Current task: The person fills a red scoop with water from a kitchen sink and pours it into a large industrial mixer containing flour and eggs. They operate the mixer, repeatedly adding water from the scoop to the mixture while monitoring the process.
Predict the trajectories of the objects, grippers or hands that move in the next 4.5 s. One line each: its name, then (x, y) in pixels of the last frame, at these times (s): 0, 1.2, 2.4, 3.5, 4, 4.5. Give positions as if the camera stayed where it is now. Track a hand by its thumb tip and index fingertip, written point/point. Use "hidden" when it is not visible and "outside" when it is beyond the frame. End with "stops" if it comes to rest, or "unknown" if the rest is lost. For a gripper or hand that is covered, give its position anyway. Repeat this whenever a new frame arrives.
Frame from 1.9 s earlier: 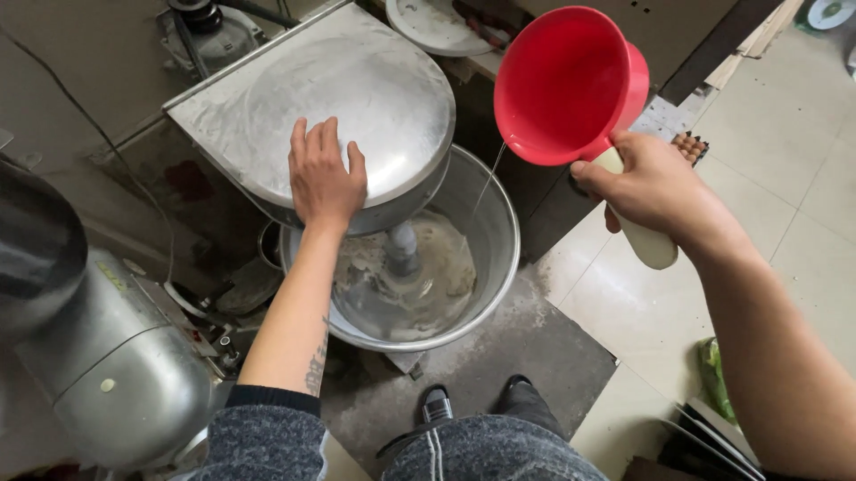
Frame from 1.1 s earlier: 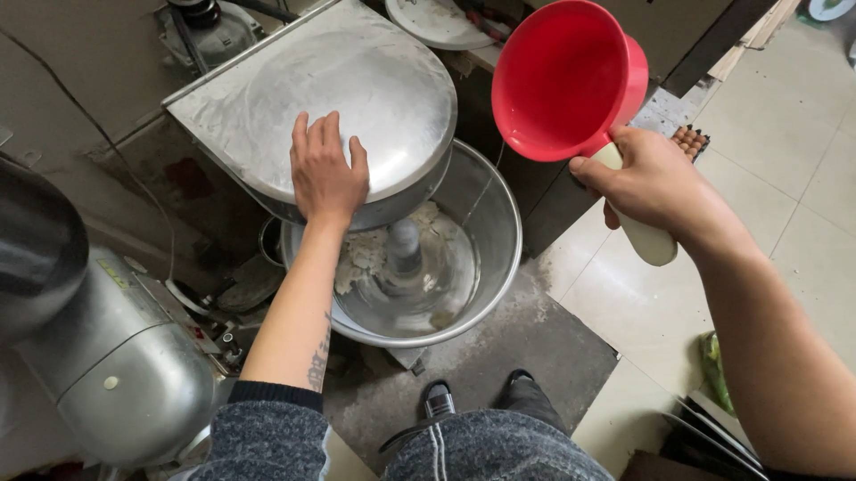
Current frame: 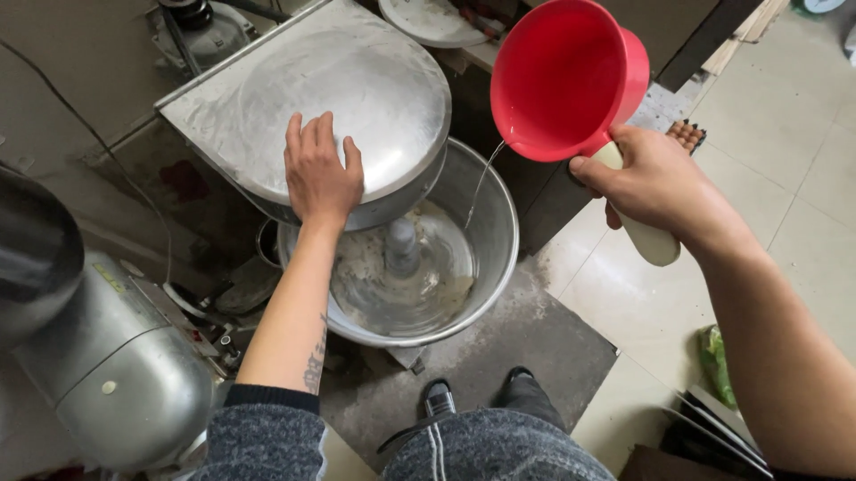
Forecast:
red scoop with cream handle: (575, 99) (586, 107) (737, 264) outside outside hidden
left hand: (347, 141)/(330, 117) (349, 144)/(331, 120) (345, 142)/(330, 116) (662, 286)/(682, 248) (592, 319)/(611, 282) (526, 295)/(529, 257)
right hand: (580, 166)/(588, 176) (570, 174)/(591, 194) (684, 317)/(681, 331) outside unknown

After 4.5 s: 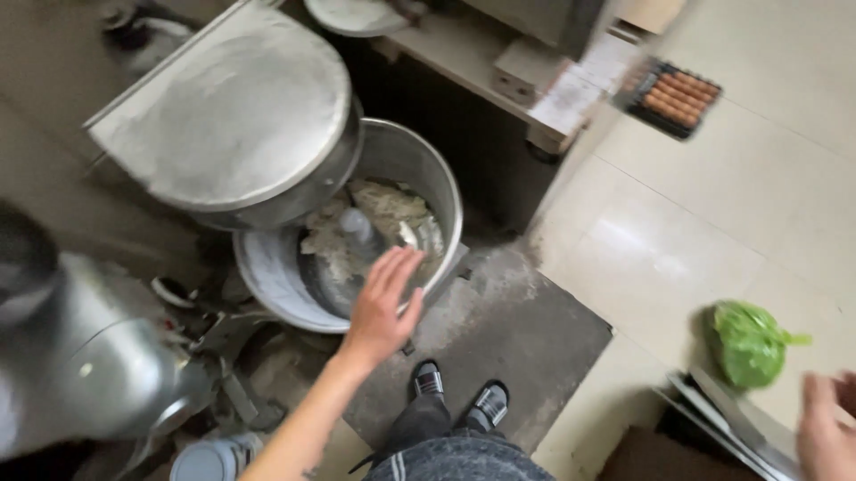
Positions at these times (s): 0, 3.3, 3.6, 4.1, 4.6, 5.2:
red scoop with cream handle: outside outside outside outside outside (707, 379)
left hand: (419, 291)/(419, 254) outside outside unknown
right hand: (790, 354)/(812, 350) (286, 145)/(311, 111) (332, 228)/(353, 201) outside outside outside/(691, 461)

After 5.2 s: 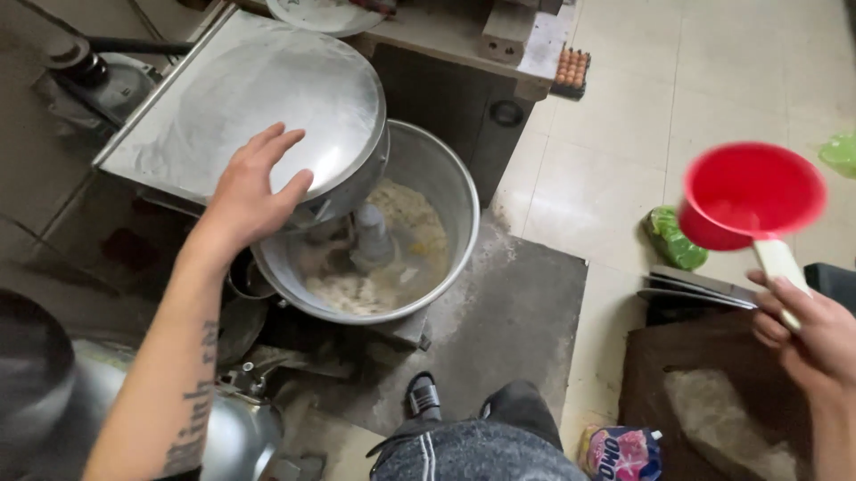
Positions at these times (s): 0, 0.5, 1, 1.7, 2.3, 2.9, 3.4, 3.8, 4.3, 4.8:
red scoop with cream handle: (753, 204) (568, 166) (516, 153) (503, 157) (500, 155) (501, 157) (501, 156) (505, 156) (509, 155) (511, 152)
left hand: (305, 183)/(301, 141) (288, 140)/(269, 111) (297, 141)/(277, 114) (297, 142)/(281, 120) stops
right hand: (772, 288)/(746, 286) (608, 241)/(616, 251) (555, 219)/(567, 235) (543, 217)/(549, 231) (539, 214)/(541, 222) (541, 215)/(540, 218) (542, 215)/(542, 217) (544, 214)/(545, 213) (550, 216)/(550, 212) (553, 213)/(553, 207)

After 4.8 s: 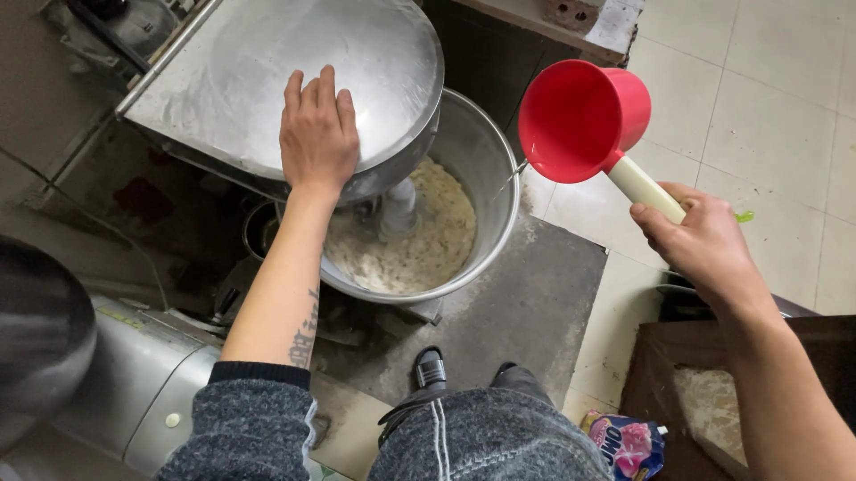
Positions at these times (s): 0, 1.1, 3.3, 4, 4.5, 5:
red scoop with cream handle: (588, 131) (731, 206) hidden hidden hidden hidden
left hand: (343, 95)/(328, 71) (430, 146)/(438, 111) outside outside outside outside
right hand: (637, 209)/(633, 201) (758, 296)/(747, 317) outside outside outside outside

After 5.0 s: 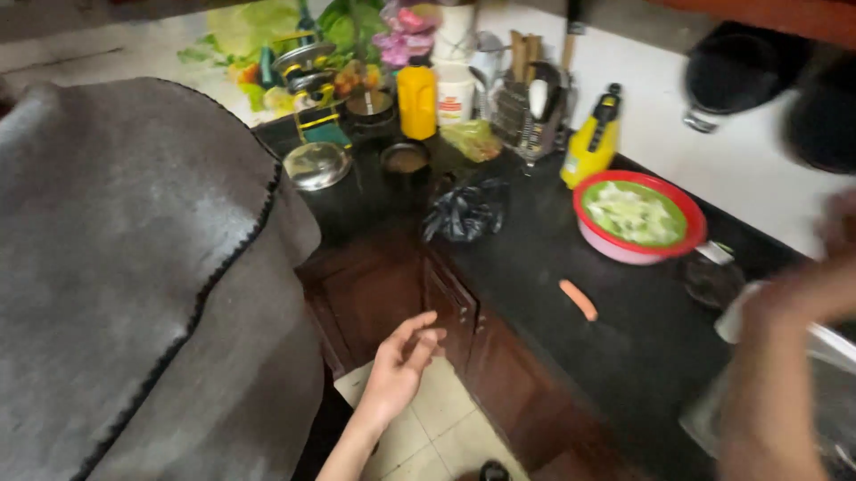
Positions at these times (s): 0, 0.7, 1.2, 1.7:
black plastic bag: (465, 211) (455, 227) (388, 361) outside
left hand: (430, 339)/(434, 320) (358, 445)/(350, 436) outside outside
right hand: (816, 208)/(770, 192) (469, 211)/(466, 206) unknown

